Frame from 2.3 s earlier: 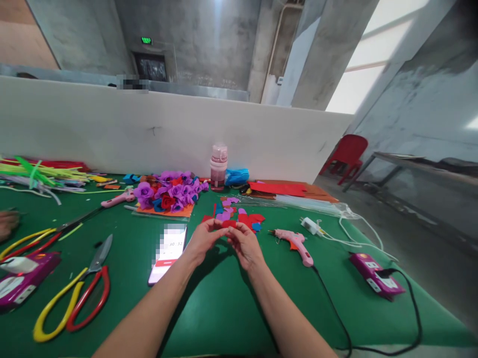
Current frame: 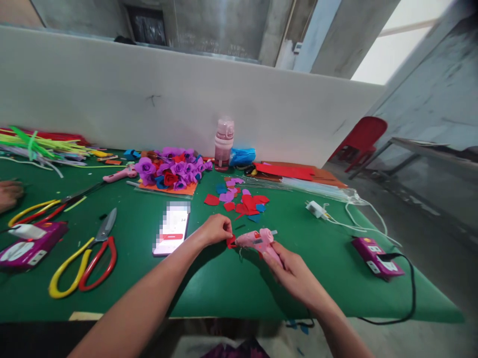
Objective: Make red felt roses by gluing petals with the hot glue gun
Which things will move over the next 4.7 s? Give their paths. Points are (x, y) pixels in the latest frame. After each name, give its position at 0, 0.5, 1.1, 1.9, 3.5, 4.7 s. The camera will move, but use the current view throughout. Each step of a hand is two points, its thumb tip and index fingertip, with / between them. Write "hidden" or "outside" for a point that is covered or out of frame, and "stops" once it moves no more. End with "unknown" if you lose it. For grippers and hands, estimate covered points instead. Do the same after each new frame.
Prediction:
right hand: (264, 254)/(262, 258) (266, 252)/(261, 246) (266, 255)/(259, 250) (261, 254)/(255, 253) (260, 251)/(259, 256) (262, 250)/(260, 255)

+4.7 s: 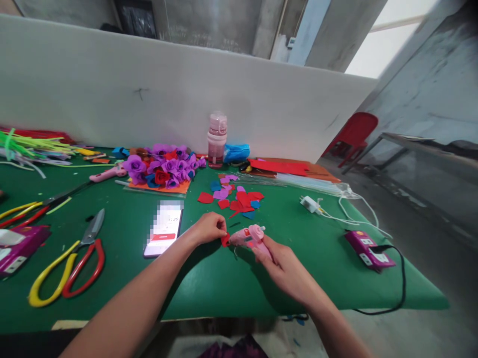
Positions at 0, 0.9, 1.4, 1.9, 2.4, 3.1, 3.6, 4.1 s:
pink hot glue gun: (252, 237) (254, 236) (257, 234) (259, 233) (250, 239) (254, 236) (293, 223) (299, 221)
red felt petal: (225, 240) (226, 240) (226, 240) (226, 240) (225, 239) (226, 239) (228, 234) (225, 215)
left hand: (224, 234)/(224, 235) (224, 234)/(224, 235) (224, 234)/(223, 235) (224, 234)/(224, 235) (225, 233)/(225, 235) (225, 234)/(225, 235) (230, 228)/(225, 229) (226, 208)/(219, 209)
right hand: (255, 248)/(254, 253) (258, 247)/(257, 252) (261, 244)/(257, 247) (261, 245)/(256, 246) (254, 249)/(252, 254) (258, 246)/(254, 249) (295, 229)/(289, 233) (297, 213)/(299, 216)

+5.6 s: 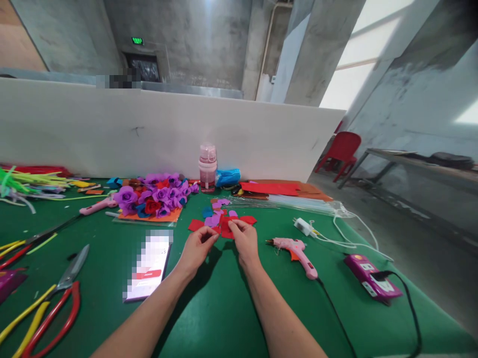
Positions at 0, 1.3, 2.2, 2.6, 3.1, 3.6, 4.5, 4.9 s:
red felt petal: (226, 228) (224, 227) (224, 227) (222, 223) (225, 219) (214, 228) (210, 227) (209, 226)
thin green wire stem: (217, 235) (217, 238) (216, 249) (215, 251) (215, 245) (215, 253) (213, 252) hidden
left hand: (221, 235)/(217, 239) (224, 238)/(219, 242) (224, 237)/(219, 242) (223, 236)/(219, 240) (218, 230)/(218, 234) (210, 230)/(212, 230) stops
right hand: (229, 221)/(225, 226) (227, 221)/(224, 225) (225, 224)/(224, 223) (218, 231)/(221, 220) (219, 229)/(224, 217) (211, 238)/(215, 223) (211, 237)/(214, 231) (209, 235)/(213, 232)

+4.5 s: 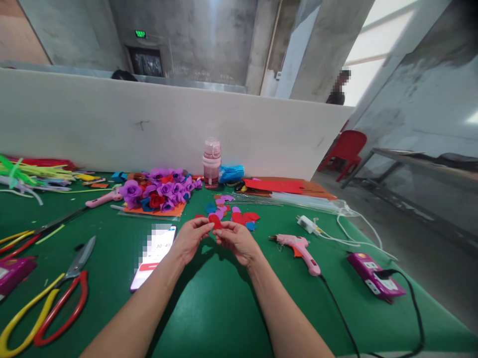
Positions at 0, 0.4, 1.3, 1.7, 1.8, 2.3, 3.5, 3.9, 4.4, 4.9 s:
red felt petal: (215, 222) (214, 221) (215, 220) (211, 221) (211, 221) (215, 217) (211, 215) (209, 214) (206, 213) (205, 216)
right hand: (216, 231)/(218, 225) (214, 229)/(218, 226) (216, 228)/(218, 228) (212, 231)/(212, 228) (211, 231)/(211, 228) (214, 226)/(216, 224) (213, 227)/(214, 229) (211, 229)/(213, 231) (209, 233)/(210, 233) (209, 235)/(212, 236)

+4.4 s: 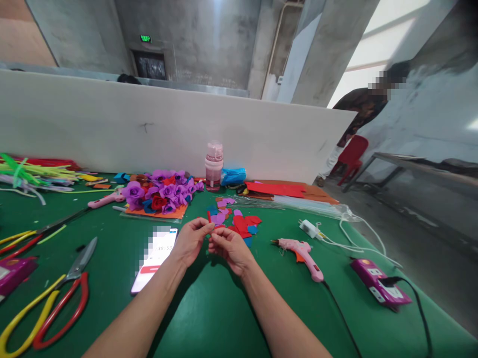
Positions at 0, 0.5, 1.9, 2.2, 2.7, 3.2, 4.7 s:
red felt petal: (209, 216) (208, 219) (205, 214) (204, 216) (212, 210) (223, 214) (226, 215)
thin green wire stem: hidden hidden (209, 234) (208, 235) (214, 237) (215, 243) (215, 251)
left hand: (216, 225)/(209, 230) (217, 227)/(209, 230) (214, 222)/(209, 228) (213, 223)/(204, 229) (217, 226)/(217, 229) (224, 232)/(221, 237) (224, 232)/(219, 234)
right hand: (212, 235)/(213, 236) (212, 238)/(214, 239) (209, 241)/(211, 242) (209, 241)/(209, 243) (215, 233)/(213, 236) (230, 221)/(227, 217) (232, 219)/(225, 223)

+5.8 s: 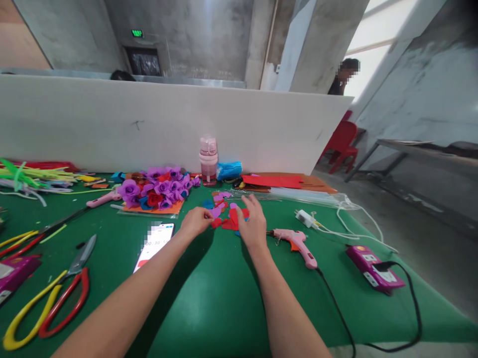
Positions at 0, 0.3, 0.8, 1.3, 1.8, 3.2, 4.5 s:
red felt petal: (240, 211) (238, 212) (232, 212) (230, 214) (221, 210) (229, 212) (228, 212)
red felt petal: (217, 224) (216, 224) (214, 225) (214, 223) (218, 224) (232, 219) (230, 220)
right hand: (244, 207)/(243, 194) (244, 211)/(240, 197) (238, 213)/(229, 206) (235, 215)/(227, 210) (221, 227)/(217, 222) (232, 213)/(233, 213) (229, 214)/(231, 214)

